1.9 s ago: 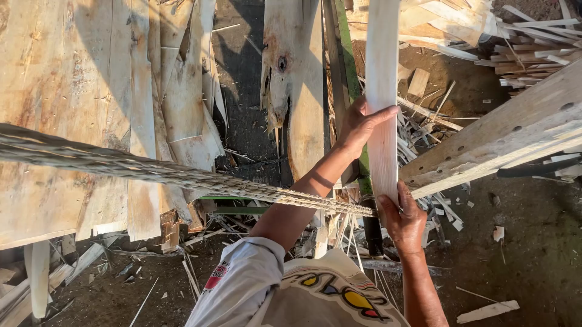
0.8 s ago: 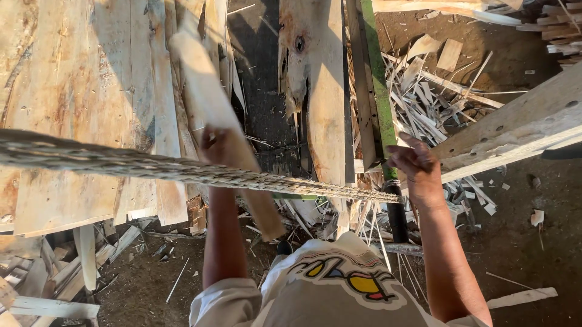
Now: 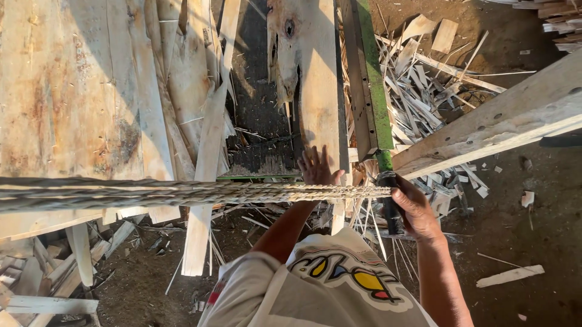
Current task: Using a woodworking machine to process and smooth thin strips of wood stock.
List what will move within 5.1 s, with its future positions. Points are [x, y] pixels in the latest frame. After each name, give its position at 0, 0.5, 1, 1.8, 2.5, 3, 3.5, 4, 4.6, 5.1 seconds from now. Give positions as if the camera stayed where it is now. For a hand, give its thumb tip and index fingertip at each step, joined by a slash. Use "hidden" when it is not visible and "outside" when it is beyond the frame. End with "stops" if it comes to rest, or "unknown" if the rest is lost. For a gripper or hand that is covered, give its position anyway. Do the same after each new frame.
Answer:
wood veneer piece with orange grain: [309, 68] [316, 68] [321, 59] [308, 82] [308, 85] [318, 98] [325, 99] [316, 93] [309, 99] [313, 107]
green cutter lever with black handle: [377, 95] [390, 99] [412, 98] [402, 97] [425, 101] [407, 98] [391, 90] [373, 84] [348, 77] [328, 77]
left hand: [343, 169]/[321, 144] [335, 161]/[316, 135] [286, 126]/[287, 113] [315, 160]/[294, 138] [260, 120]/[261, 108] [284, 156]/[280, 137] [299, 167]/[290, 143] [299, 172]/[291, 151] [310, 181]/[301, 165] [321, 184]/[314, 166]
right hand: [397, 191]/[386, 175] [372, 203]/[372, 185] [372, 205]/[370, 186] [376, 200]/[374, 185] [375, 203]/[375, 186] [375, 201]/[375, 184] [377, 202]/[377, 186] [377, 197]/[378, 182] [378, 199]/[378, 179] [374, 196]/[375, 175]

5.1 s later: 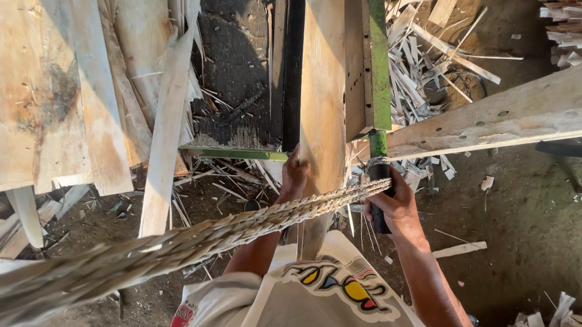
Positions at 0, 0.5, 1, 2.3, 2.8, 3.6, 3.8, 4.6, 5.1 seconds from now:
wood veneer piece with orange grain: [324, 95] [324, 99] [319, 98] [322, 107] [324, 112] [325, 116] [323, 116] [324, 108] [321, 107]
green cutter lever with black handle: [380, 77] [373, 85] [384, 89] [361, 88] [356, 102] [356, 97] [357, 94] [363, 91] [365, 85]
left hand: [307, 164]/[300, 144] [314, 156]/[304, 136] [313, 155]/[303, 139] [315, 157]/[306, 140] [316, 159]/[309, 143] [319, 122]/[311, 111] [318, 123]/[311, 111] [311, 125]/[314, 99] [313, 122]/[313, 104]
right hand: [368, 192]/[372, 167] [357, 194]/[361, 177] [353, 192]/[359, 176] [352, 193]/[359, 180] [340, 197]/[352, 186] [346, 191]/[357, 175] [344, 189]/[356, 174] stops

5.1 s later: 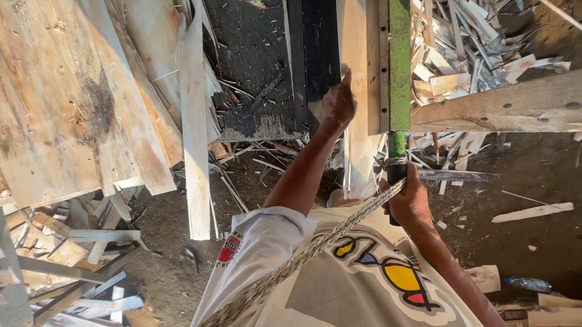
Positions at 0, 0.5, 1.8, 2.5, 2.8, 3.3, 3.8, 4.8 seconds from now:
wood veneer piece with orange grain: [356, 73] [359, 65] [307, 76] [310, 78] [261, 57] [194, 81] [208, 74] [311, 30]
green cutter lever with black handle: [399, 77] [390, 90] [434, 109] [434, 109] [434, 109] [450, 104] [444, 82] [431, 77]
left hand: [346, 93]/[346, 69] [349, 90]/[356, 64] [319, 98]/[312, 83] [306, 68]/[310, 69] [240, 45]/[232, 21] [228, 73]/[228, 66] [277, 62]/[271, 65] [267, 119]/[262, 105]
right hand: [382, 182]/[397, 165] [381, 183]/[394, 166] [352, 161]/[353, 155] [373, 199]/[366, 186] [399, 151]/[400, 138] [425, 196]/[431, 155] [427, 195]/[438, 160] [398, 191]/[406, 182]

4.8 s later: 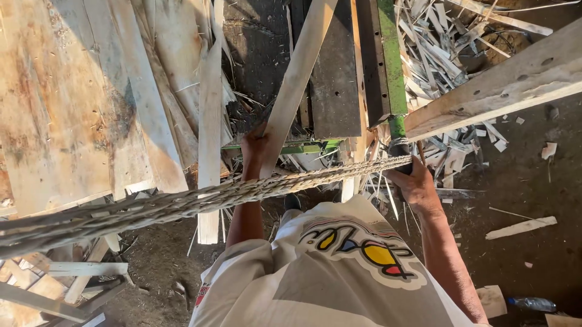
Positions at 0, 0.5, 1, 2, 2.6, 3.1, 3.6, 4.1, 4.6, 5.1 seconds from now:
wood veneer piece with orange grain: [302, 64] [250, 76] [247, 86] [217, 75] [279, 76] [290, 82] [329, 56] [335, 53] [335, 62] [342, 77]
green cutter lever with black handle: [393, 64] [395, 63] [393, 68] [376, 82] [386, 76] [389, 78] [386, 72] [376, 72] [369, 74] [363, 95]
left hand: [267, 136]/[263, 125] [227, 122]/[225, 121] [235, 101]/[238, 100] [254, 81]/[250, 78] [270, 71]/[258, 65] [298, 160]/[295, 151] [327, 107]/[315, 86] [334, 103]/[322, 80] [329, 101]/[322, 79] [333, 105]/[323, 79]
right hand: [385, 170]/[391, 164] [391, 172]/[395, 165] [394, 176]/[405, 159] [377, 174]/[384, 156] [385, 173]/[389, 164] [382, 173]/[390, 157] [377, 172]/[387, 151] [370, 174]/[382, 151] [369, 175]/[379, 154] [365, 177]/[374, 165]

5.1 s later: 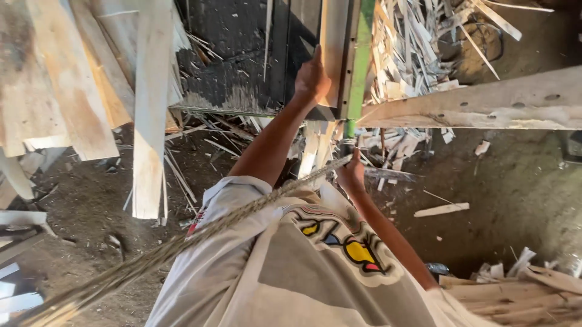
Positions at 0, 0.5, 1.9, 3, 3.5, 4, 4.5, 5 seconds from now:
wood veneer piece with orange grain: [335, 41] [321, 33] [334, 63] [236, 158] [284, 70] [307, 66] [313, 66] [330, 62]
green cutter lever with black handle: [359, 73] [384, 58] [428, 86] [428, 86] [428, 86] [428, 86] [428, 86] [411, 67]
left hand: [319, 72]/[313, 38] [304, 89]/[301, 72] [317, 151]/[315, 144] [88, 291]/[147, 217] [280, 164]/[280, 149] [294, 124]/[291, 114] [298, 136]/[288, 105] [315, 145]/[310, 109]
right hand: [338, 159]/[349, 148] [350, 160]/[361, 144] [332, 152]/[328, 153] [274, 97]/[279, 88] [289, 109]/[294, 75] [331, 123]/[324, 98] [349, 157]/[344, 128] [368, 180]/[381, 153]

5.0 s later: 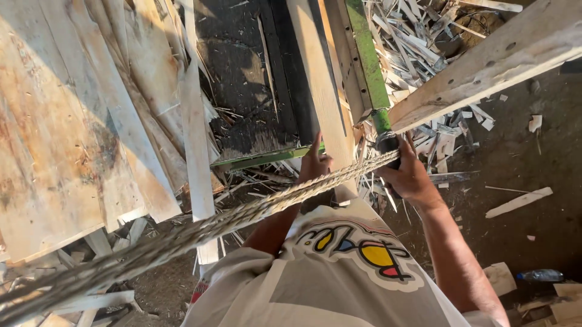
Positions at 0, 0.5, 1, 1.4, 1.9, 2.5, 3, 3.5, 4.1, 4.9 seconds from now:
wood veneer piece with orange grain: [321, 86] [318, 69] [320, 59] [320, 59] [325, 68] [328, 63] [324, 69] [308, 78] [289, 114] [260, 131]
green cutter lever with black handle: [368, 62] [365, 57] [357, 65] [358, 65] [358, 75] [358, 75] [353, 92] [352, 82] [370, 84] [370, 84]
thin wood sliver: hidden hidden hidden hidden hidden hidden hidden [313, 90] [313, 90] [307, 119]
left hand: [330, 158]/[317, 129] [318, 120]/[310, 98] [325, 94]/[314, 71] [319, 93]/[316, 67] [319, 83]/[318, 66] [320, 82]/[319, 65] [325, 90]/[317, 66] [306, 104]/[299, 85] [302, 180]/[300, 173] [274, 209]/[273, 200]
right hand: [376, 168]/[381, 142] [374, 164]/[380, 137] [371, 169]/[378, 139] [372, 170]/[377, 142] [374, 176]/[376, 146] [373, 173]/[377, 149] [361, 178]/[373, 160] [365, 173]/[368, 158] [328, 177]/[327, 165] [286, 152]/[287, 154]

